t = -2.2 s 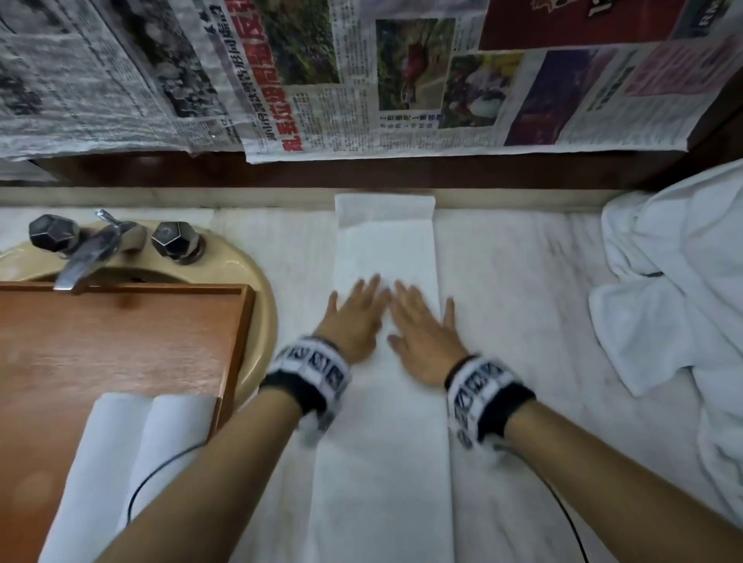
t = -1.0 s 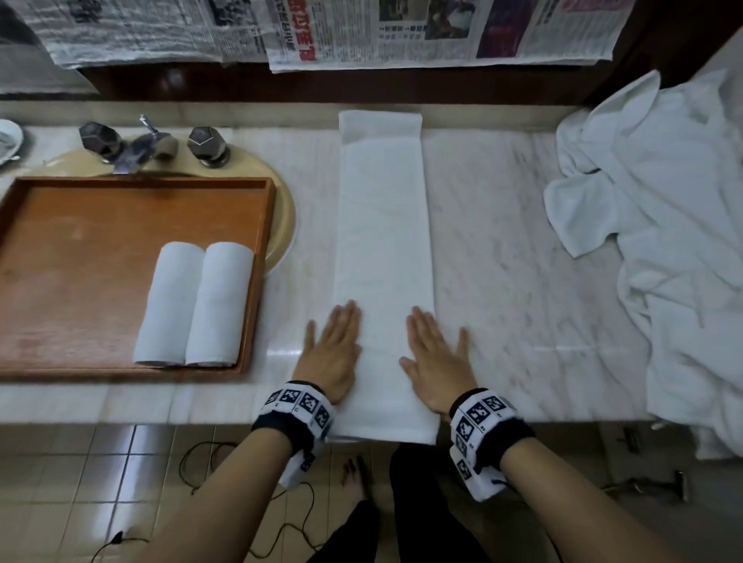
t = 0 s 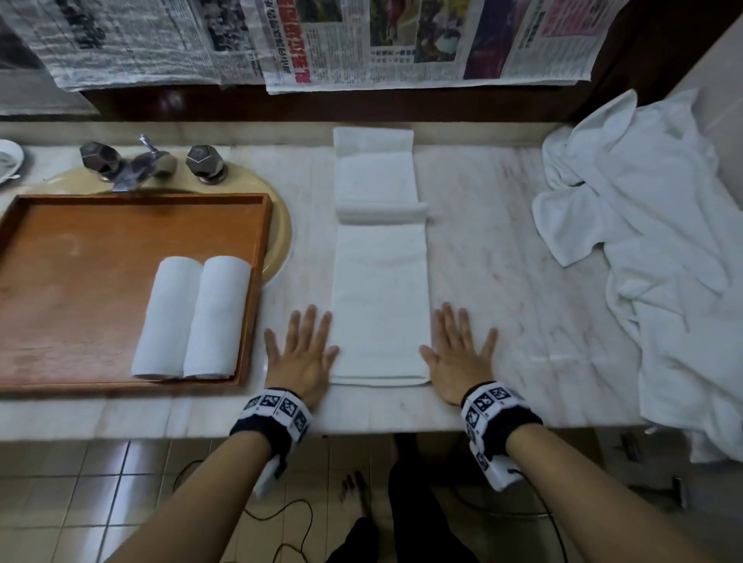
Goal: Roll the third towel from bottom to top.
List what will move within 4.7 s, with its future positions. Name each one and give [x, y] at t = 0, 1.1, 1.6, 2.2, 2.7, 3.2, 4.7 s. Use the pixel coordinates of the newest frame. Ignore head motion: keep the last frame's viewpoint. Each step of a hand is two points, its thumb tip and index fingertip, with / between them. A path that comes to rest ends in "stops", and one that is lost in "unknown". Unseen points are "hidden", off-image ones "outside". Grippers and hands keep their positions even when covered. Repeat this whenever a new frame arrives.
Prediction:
left hand: [331, 345]/[320, 313] [331, 373]/[324, 385] [334, 379]/[331, 389] [370, 349]/[359, 322] [389, 331]/[371, 306] [365, 273]/[339, 262] [343, 368]/[335, 332]
right hand: [425, 345]/[441, 310] [392, 368]/[393, 367] [401, 388]/[400, 383] [406, 376]/[393, 341] [404, 353]/[413, 318] [414, 297]/[423, 266] [421, 373]/[429, 335]

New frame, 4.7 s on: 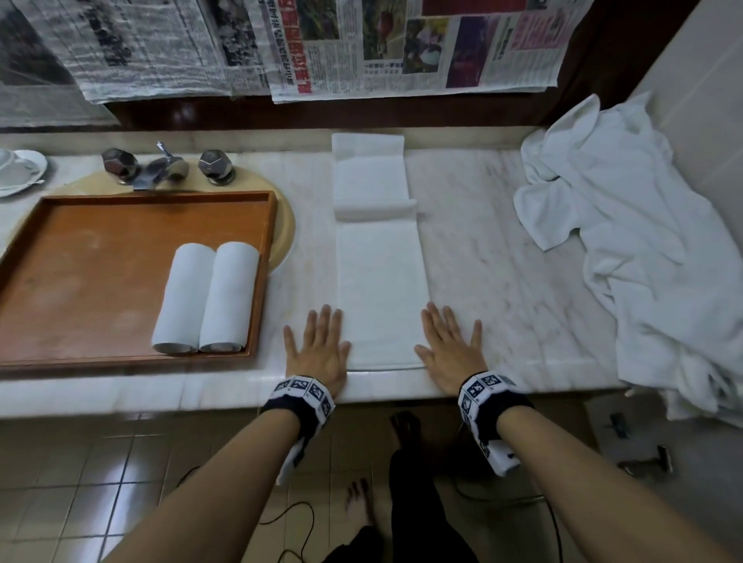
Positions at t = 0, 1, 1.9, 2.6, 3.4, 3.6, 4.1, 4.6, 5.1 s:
left hand: [346, 342]/[337, 311] [346, 355]/[344, 350] [341, 350]/[349, 352] [352, 348]/[351, 344] [349, 342]/[357, 342] [363, 345]/[356, 336] [349, 335]/[355, 327] [355, 333]/[360, 333] [364, 337]/[359, 328]
right hand: [417, 345]/[424, 312] [420, 350]/[418, 350] [424, 353]/[419, 355] [420, 345]/[414, 342] [419, 344]/[415, 345] [410, 347]/[412, 340] [412, 341]/[411, 334] [407, 337]/[403, 337] [403, 342]/[399, 332]

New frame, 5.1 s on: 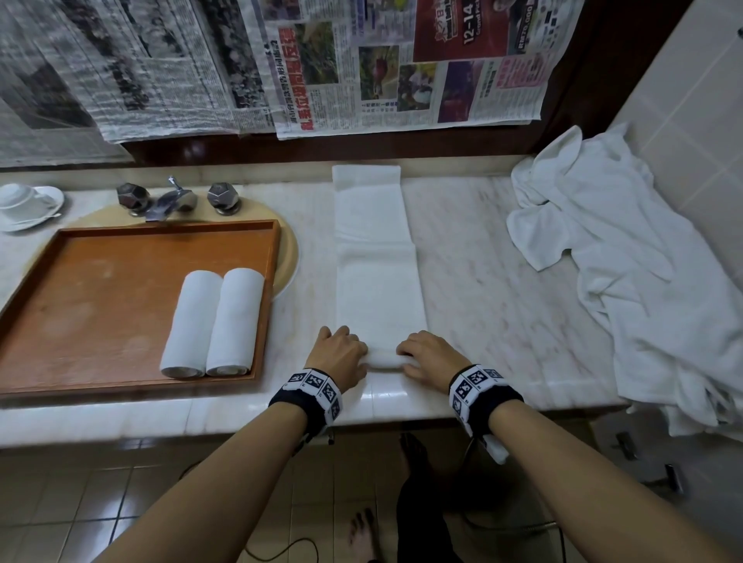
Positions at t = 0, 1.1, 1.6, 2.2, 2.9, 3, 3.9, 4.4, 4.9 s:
white hand towel: [377, 272] [378, 273] [375, 279] [376, 279] [377, 274] [377, 273] [378, 284] [376, 288] [373, 287]
left hand: [366, 358]/[361, 349] [368, 362]/[367, 355] [371, 364]/[370, 365] [363, 386]/[369, 379] [360, 364]/[375, 355] [361, 353]/[374, 344] [365, 390]/[382, 363] [368, 372]/[378, 358] [372, 349]/[379, 344]
right hand: [404, 362]/[400, 353] [395, 357]/[391, 350] [389, 364]/[385, 353] [398, 362]/[388, 353] [402, 379]/[390, 347] [403, 388]/[390, 351] [405, 362]/[388, 346] [406, 356]/[385, 339] [402, 360]/[387, 350]

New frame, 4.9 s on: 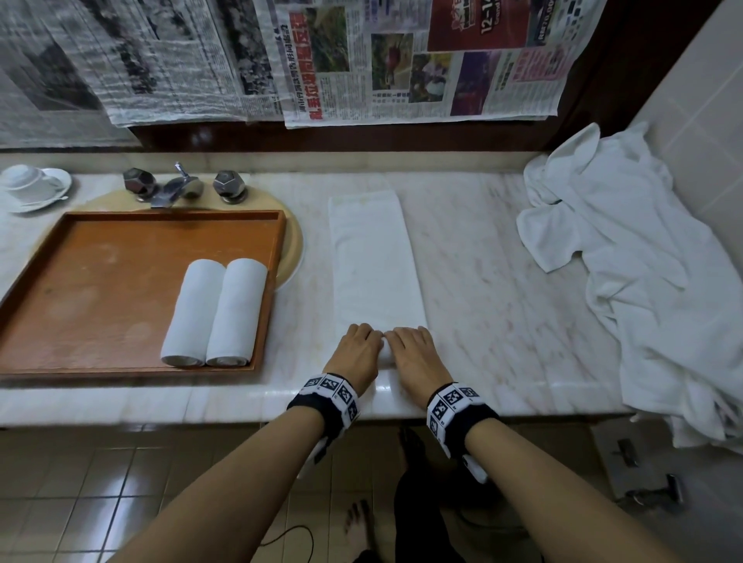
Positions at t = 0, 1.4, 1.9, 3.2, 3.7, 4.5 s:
white hand towel: [376, 283] [375, 294] [375, 289] [375, 300] [375, 303] [378, 314]
left hand: [373, 345]/[380, 341] [367, 359]/[376, 348] [359, 354]/[374, 329] [357, 349]/[371, 326] [356, 341]/[370, 320] [364, 335]/[373, 321]
right hand: [402, 359]/[388, 347] [396, 344]/[383, 334] [394, 336]/[382, 322] [401, 356]/[381, 323] [404, 347]/[387, 315] [387, 345]/[384, 320]

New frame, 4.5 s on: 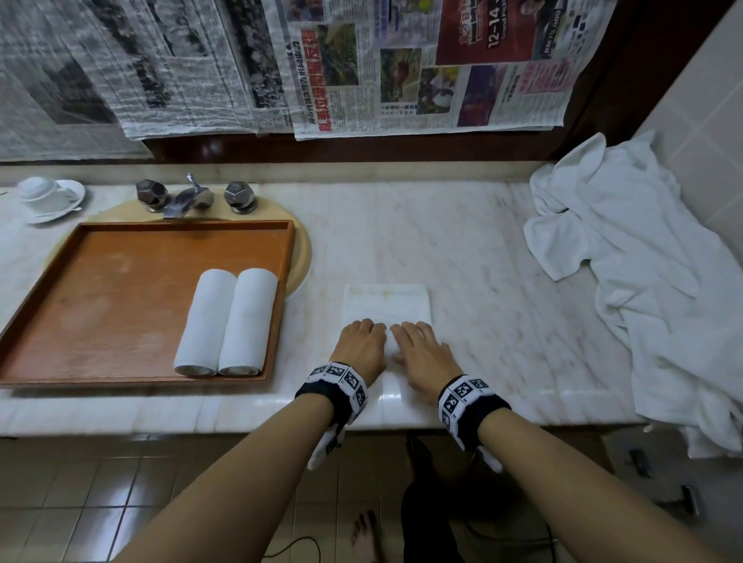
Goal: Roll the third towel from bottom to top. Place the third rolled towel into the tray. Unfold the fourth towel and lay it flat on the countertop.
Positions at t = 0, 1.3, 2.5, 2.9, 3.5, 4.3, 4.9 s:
white hand towel: [388, 323] [388, 322] [317, 265] [132, 282] [157, 318] stops
left hand: [374, 344]/[383, 330] [372, 357]/[377, 314] [337, 302]/[313, 263] [171, 280]/[151, 292] [177, 302]/[169, 326] [165, 300]/[163, 330] [351, 223]/[353, 227]
right hand: [398, 354]/[394, 328] [409, 363]/[404, 311] [328, 302]/[336, 257] [239, 294]/[267, 281] [235, 310]/[273, 291] [237, 309]/[277, 293] [387, 237]/[388, 225]

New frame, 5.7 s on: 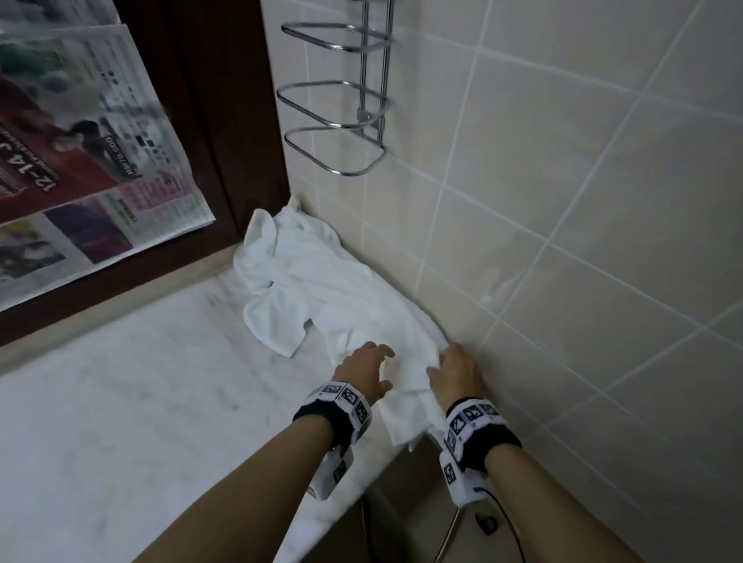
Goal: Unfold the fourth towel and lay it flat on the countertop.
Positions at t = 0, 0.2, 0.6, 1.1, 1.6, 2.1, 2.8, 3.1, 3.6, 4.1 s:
white hand towel with label: [360, 302] [355, 308] [242, 314] outside outside outside outside [32, 435] [159, 505] [152, 485]
left hand: [391, 383]/[394, 354] [405, 391]/[398, 360] [175, 214]/[176, 220] unknown
right hand: [431, 366]/[443, 357] [416, 353]/[419, 354] [219, 248]/[216, 223] unknown

